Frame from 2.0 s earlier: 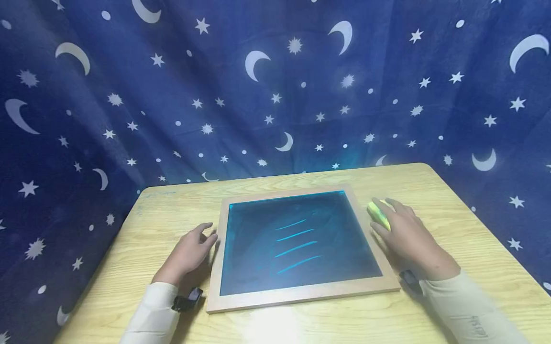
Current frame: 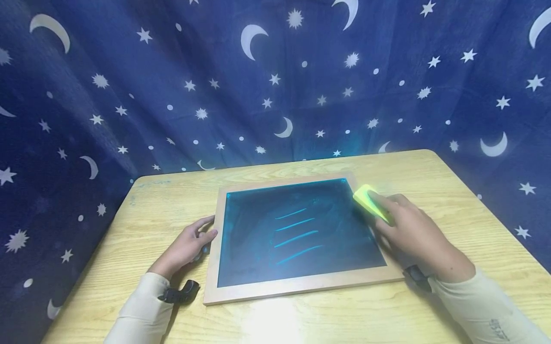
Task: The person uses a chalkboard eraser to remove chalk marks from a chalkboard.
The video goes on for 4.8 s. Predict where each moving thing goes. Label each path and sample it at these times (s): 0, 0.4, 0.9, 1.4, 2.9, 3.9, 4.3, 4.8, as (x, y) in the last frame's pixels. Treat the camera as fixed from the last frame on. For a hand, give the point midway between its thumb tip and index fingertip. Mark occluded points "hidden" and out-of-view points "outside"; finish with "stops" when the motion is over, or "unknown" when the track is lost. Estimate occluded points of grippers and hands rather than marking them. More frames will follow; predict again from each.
yellow-green chalkboard eraser: (373, 204) (364, 214) (353, 226) (349, 237) (336, 245) (325, 258) (339, 246) (348, 241)
right hand: (376, 204) (366, 215) (354, 229) (350, 240) (338, 250) (325, 264) (341, 251) (348, 246)

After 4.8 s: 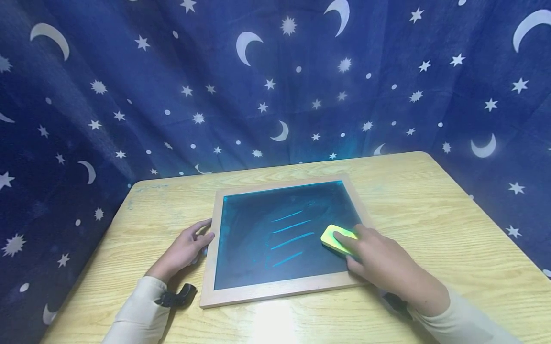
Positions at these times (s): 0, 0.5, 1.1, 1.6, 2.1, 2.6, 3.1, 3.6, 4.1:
yellow-green chalkboard eraser: (343, 242) (331, 245) (304, 259) (302, 261) (326, 246) (331, 244) (311, 251) (289, 261) (288, 261)
right hand: (343, 247) (330, 251) (305, 266) (303, 267) (326, 251) (329, 249) (311, 257) (289, 268) (289, 268)

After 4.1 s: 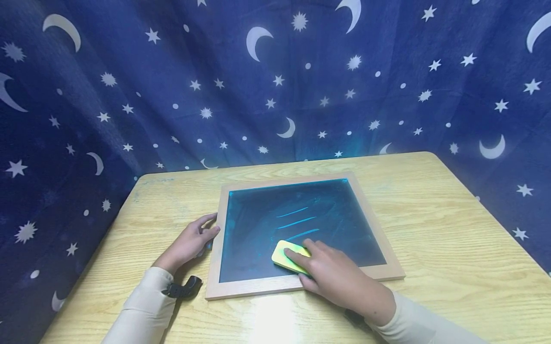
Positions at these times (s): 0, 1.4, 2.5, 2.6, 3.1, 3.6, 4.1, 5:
yellow-green chalkboard eraser: (294, 257) (341, 228) (322, 235) (319, 237) (305, 244) (296, 254) (296, 254) (314, 236)
right hand: (295, 263) (341, 233) (321, 242) (318, 244) (305, 252) (297, 261) (297, 260) (315, 241)

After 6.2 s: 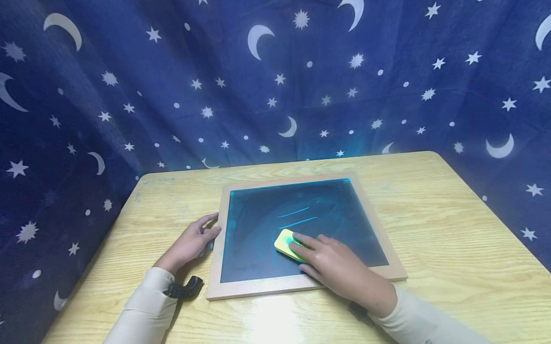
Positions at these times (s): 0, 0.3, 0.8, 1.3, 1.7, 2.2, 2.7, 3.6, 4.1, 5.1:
yellow-green chalkboard eraser: (294, 247) (289, 251) (293, 246) (310, 234) (310, 235) (292, 254) (298, 245) (327, 222) (336, 217) (318, 230)
right hand: (296, 257) (293, 261) (297, 257) (313, 244) (312, 246) (296, 267) (302, 256) (330, 230) (338, 224) (321, 240)

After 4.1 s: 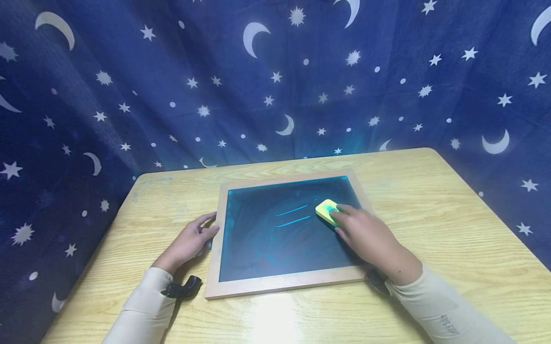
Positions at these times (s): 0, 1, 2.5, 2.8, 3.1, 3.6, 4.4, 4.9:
yellow-green chalkboard eraser: (333, 215) (316, 228) (328, 217) (329, 216) (328, 217) (320, 221) (303, 231) (291, 238)
right hand: (336, 222) (318, 238) (331, 225) (332, 224) (330, 225) (325, 229) (308, 241) (295, 250)

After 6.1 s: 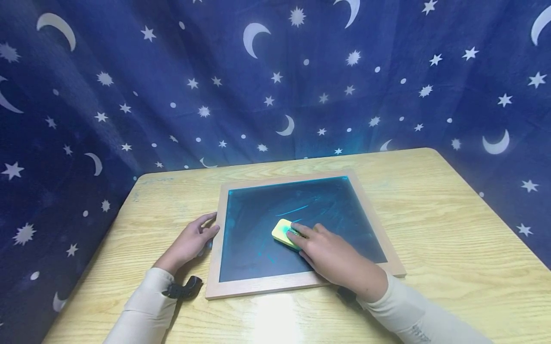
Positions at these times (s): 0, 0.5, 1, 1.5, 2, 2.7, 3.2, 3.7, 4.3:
yellow-green chalkboard eraser: (291, 235) (306, 223) (309, 221) (290, 236) (282, 241) (283, 240) (289, 233) (300, 225) (283, 240)
right hand: (295, 245) (311, 230) (314, 229) (294, 246) (288, 252) (287, 252) (294, 243) (306, 232) (287, 252)

